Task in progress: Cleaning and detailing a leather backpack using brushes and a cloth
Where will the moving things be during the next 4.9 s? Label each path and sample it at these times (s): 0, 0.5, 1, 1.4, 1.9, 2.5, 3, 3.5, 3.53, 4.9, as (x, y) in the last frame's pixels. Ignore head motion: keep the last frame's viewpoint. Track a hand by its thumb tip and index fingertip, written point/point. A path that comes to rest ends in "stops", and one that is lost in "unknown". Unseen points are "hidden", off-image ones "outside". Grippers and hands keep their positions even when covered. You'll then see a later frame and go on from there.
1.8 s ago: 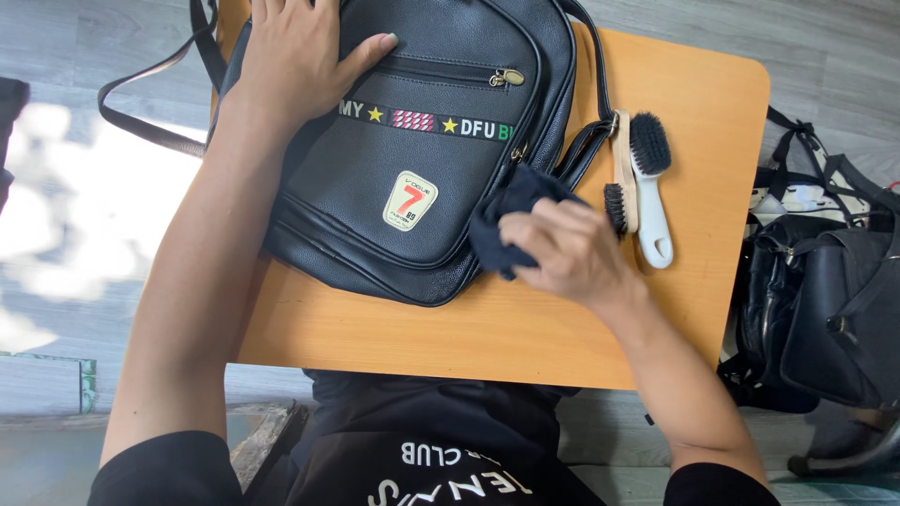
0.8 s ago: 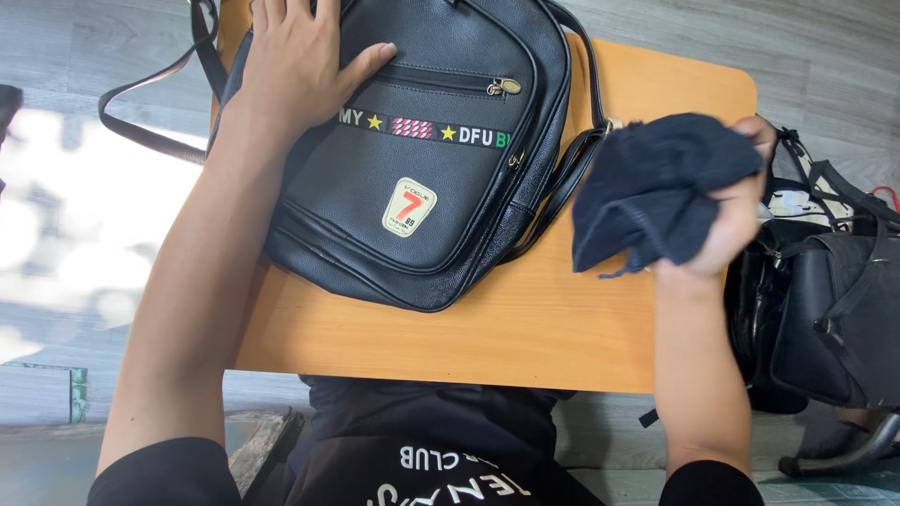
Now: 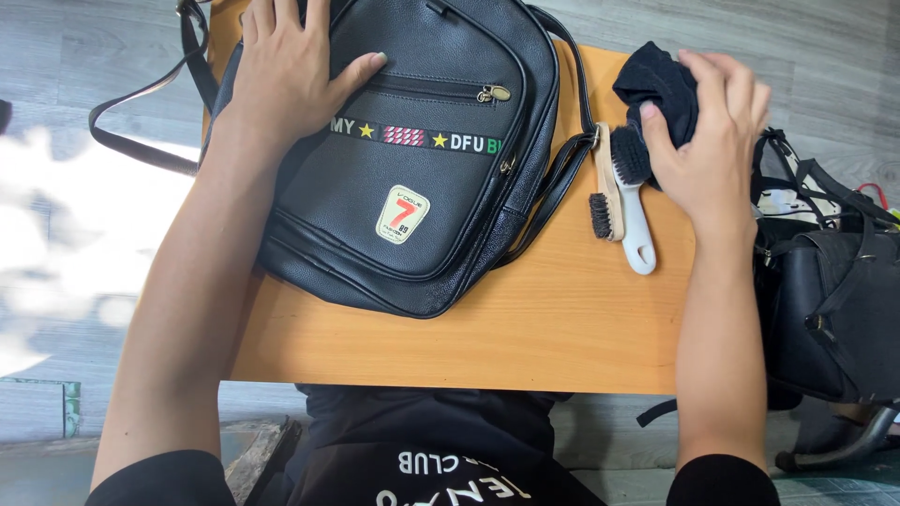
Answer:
dark navy cloth: (658, 96) (673, 107) (667, 104) (677, 108) stops
right hand: (653, 104)/(679, 54) (720, 106)/(701, 94) (703, 116)/(692, 93) (710, 109)/(708, 107) (673, 118)/(689, 129) (701, 118)/(692, 127) (692, 126)/(685, 130) (684, 122)/(678, 131) (683, 122)/(677, 130) (667, 136)/(675, 152)

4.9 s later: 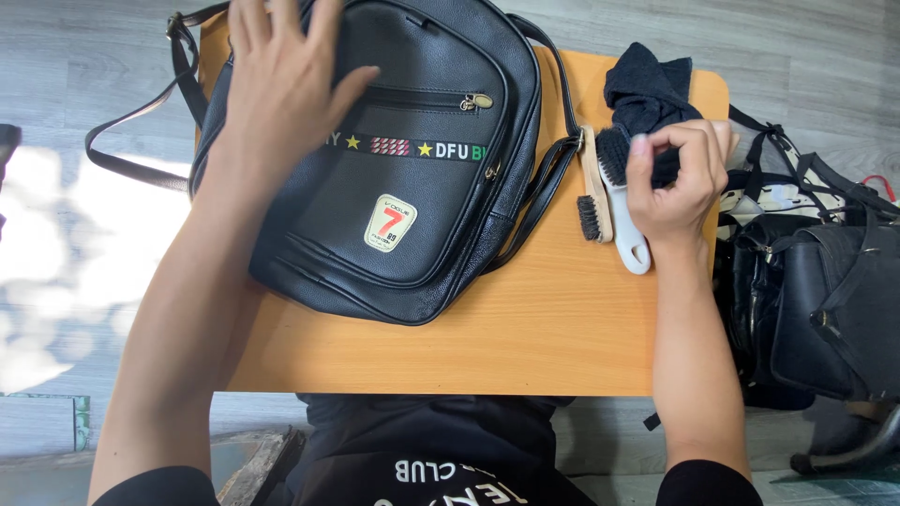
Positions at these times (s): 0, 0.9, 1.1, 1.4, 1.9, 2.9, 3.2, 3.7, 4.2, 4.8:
black leather backpack: (371, 155) (368, 153) (368, 151) (368, 153) (369, 151) (368, 153) (368, 154) (363, 156) (350, 162) (344, 166)
left hand: (378, 68)/outside (496, 178)/(498, 156) (499, 182)/(495, 163) (506, 181)/(496, 161) (516, 189)/(515, 180) (489, 195)/(482, 187) (485, 179)/(460, 170) (469, 180)/(442, 198) (439, 192)/(399, 213) (429, 197)/(385, 217)
right hand: (645, 136)/(654, 152) (634, 131)/(640, 137) (636, 131)/(642, 137) (566, 176)/(571, 163) (541, 204)/(538, 208) (544, 210)/(525, 212) (542, 206)/(525, 211) (539, 207)/(525, 215) (522, 220)/(513, 233) (600, 174)/(609, 180)

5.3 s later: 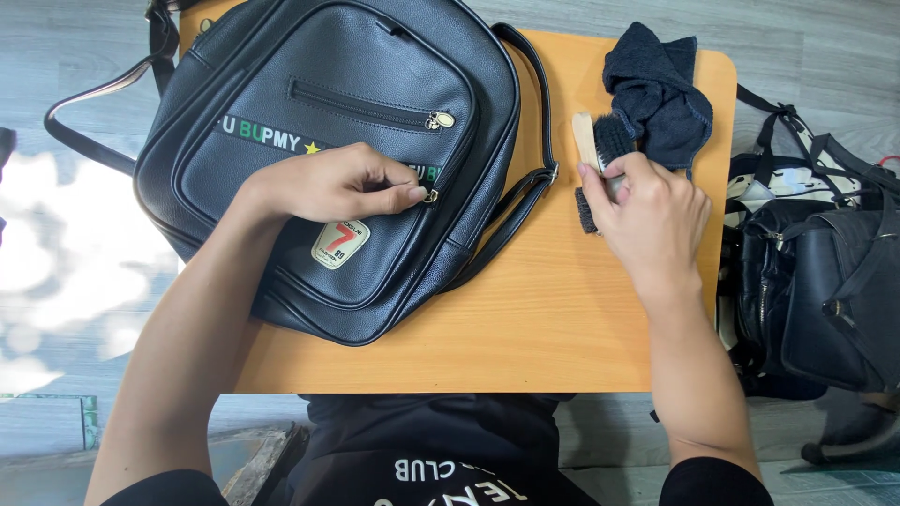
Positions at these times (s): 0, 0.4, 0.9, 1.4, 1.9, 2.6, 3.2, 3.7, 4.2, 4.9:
wooden-handled brush: (588, 169) (575, 173) (599, 147) (573, 181) (472, 233) (476, 207) (453, 227) (466, 205) (435, 265) (443, 261)
right hand: (587, 166)/(613, 182) (572, 184)/(596, 184) (606, 170)/(575, 144) (548, 196)/(538, 202) (503, 232)/(495, 235) (501, 223)/(495, 185) (502, 231)/(493, 222) (520, 213)/(499, 187) (481, 267)/(460, 252) (484, 267)/(458, 251)

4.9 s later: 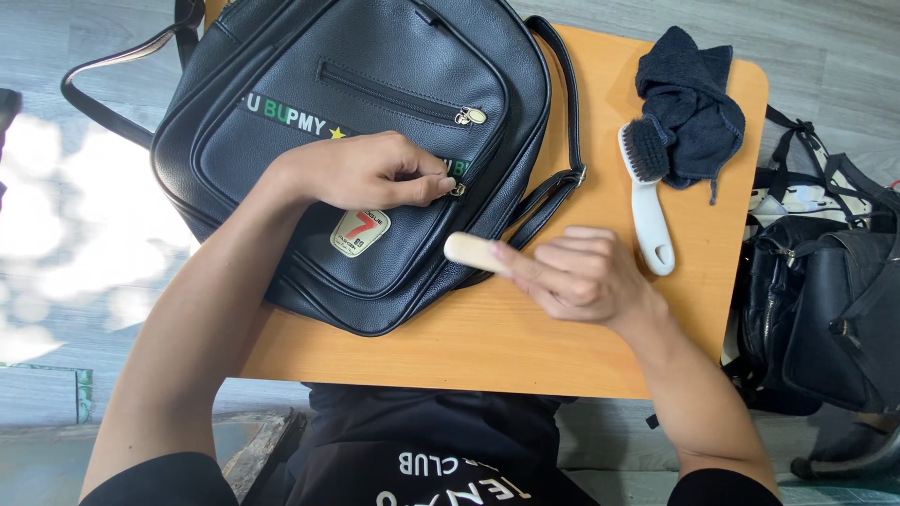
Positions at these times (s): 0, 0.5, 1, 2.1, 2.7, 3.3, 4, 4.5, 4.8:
wooden-handled brush: (501, 260) (505, 252) (550, 188) (525, 205) (551, 177) (545, 175) (477, 250) (471, 227) (503, 158)
right hand: (512, 265)/(487, 248) (527, 258)/(506, 250) (560, 202)/(541, 174) (528, 214)/(512, 185) (555, 195)/(566, 145) (543, 201)/(525, 176) (481, 275)/(464, 256) (464, 245)/(459, 233) (493, 175)/(486, 163)

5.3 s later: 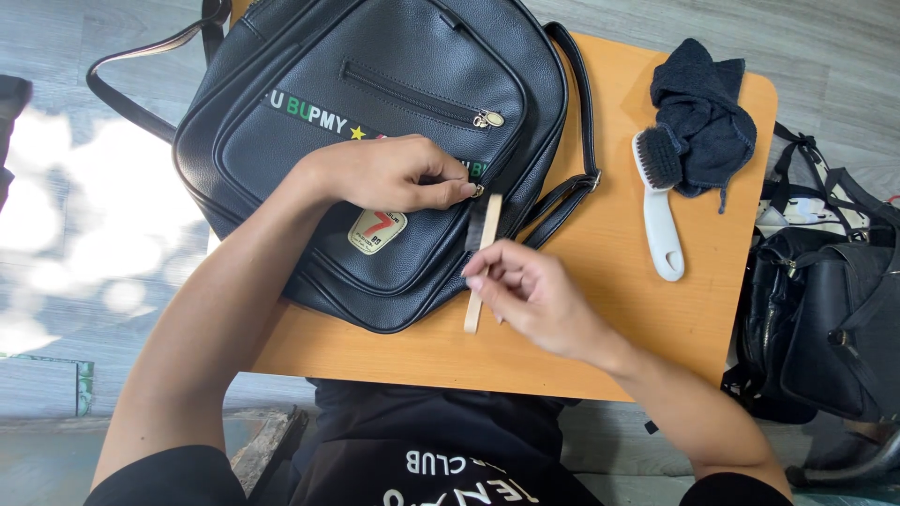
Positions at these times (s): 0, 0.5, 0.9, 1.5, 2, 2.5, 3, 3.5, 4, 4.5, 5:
wooden-handled brush: (481, 261) (515, 187) (516, 186) (513, 197) (507, 214) (500, 261) (491, 247) (489, 225) (494, 203) (525, 154) (530, 179)
right hand: (474, 284)/(469, 272) (504, 204)/(498, 193) (502, 205)/(498, 192) (503, 216)/(498, 204) (495, 234)/(490, 223) (497, 281)/(487, 272) (485, 267)/(472, 260) (481, 239)/(471, 230) (486, 215)/(477, 203) (515, 172)/(504, 162) (522, 216)/(515, 197)

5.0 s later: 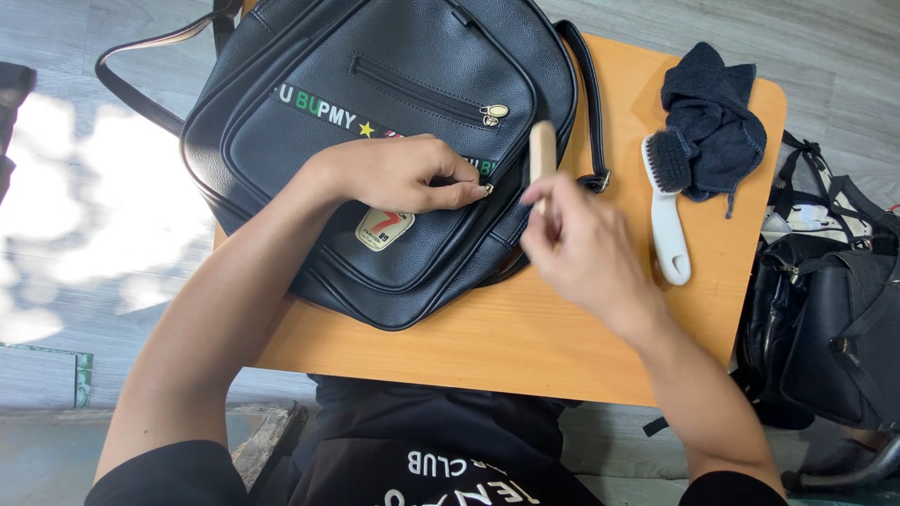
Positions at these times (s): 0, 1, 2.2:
wooden-handled brush: (543, 180) (588, 166) (585, 174)
right hand: (534, 217)/(527, 198) (605, 171)/(596, 149) (607, 183)/(591, 166)

